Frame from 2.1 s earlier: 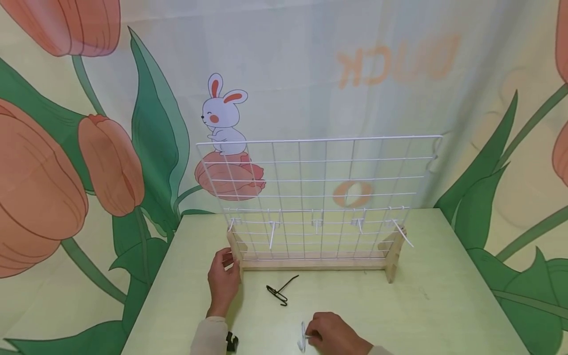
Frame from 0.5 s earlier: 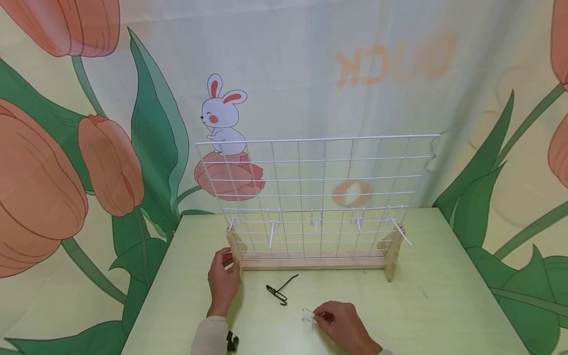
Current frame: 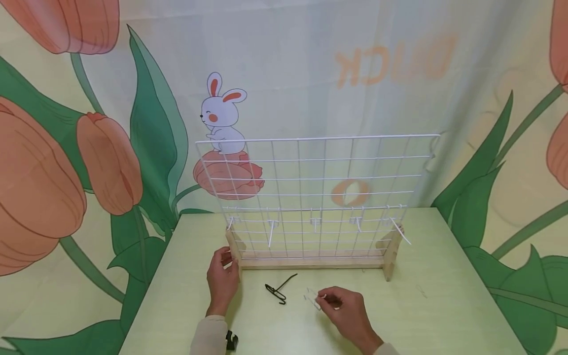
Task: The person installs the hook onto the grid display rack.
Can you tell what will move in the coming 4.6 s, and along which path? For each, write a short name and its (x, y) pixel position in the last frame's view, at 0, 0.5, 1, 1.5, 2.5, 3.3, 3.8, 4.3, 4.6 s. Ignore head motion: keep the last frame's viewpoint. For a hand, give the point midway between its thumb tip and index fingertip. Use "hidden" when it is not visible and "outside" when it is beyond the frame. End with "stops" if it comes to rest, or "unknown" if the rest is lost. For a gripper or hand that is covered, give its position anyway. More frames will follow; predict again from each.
white wire hook: (314, 300) (315, 292) (326, 273) (335, 250) (338, 227) (335, 232) (334, 234) stops
right hand: (315, 288) (316, 280) (325, 266) (334, 246) (337, 221) (332, 231) (330, 232) stops

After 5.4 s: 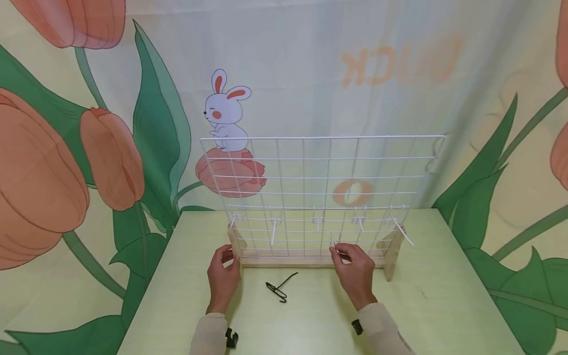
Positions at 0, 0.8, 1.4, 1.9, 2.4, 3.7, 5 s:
right hand: (329, 242) (331, 248) (317, 259) (298, 265) (287, 269) (280, 279) (285, 280)

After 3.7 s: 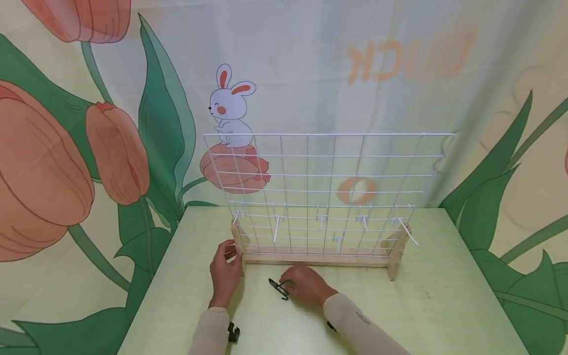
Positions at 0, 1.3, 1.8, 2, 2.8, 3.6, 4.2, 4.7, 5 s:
black wire hook: (280, 287) (279, 285) (281, 283) (282, 281) (288, 274) (293, 264) (296, 254) (300, 246) (300, 241)
right hand: (283, 276) (288, 277) (286, 274) (287, 272) (291, 268) (295, 258) (299, 248) (301, 241) (300, 238)

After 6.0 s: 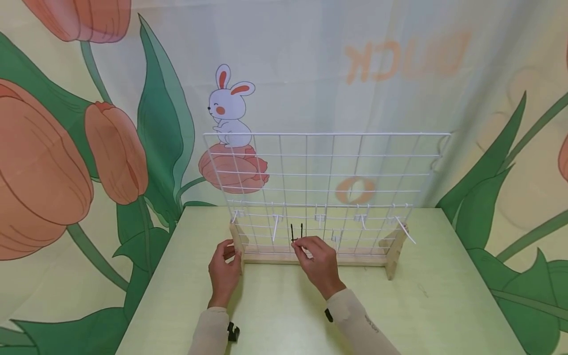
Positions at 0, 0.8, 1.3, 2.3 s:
right hand: (293, 240) (291, 246) (291, 249) (292, 256)

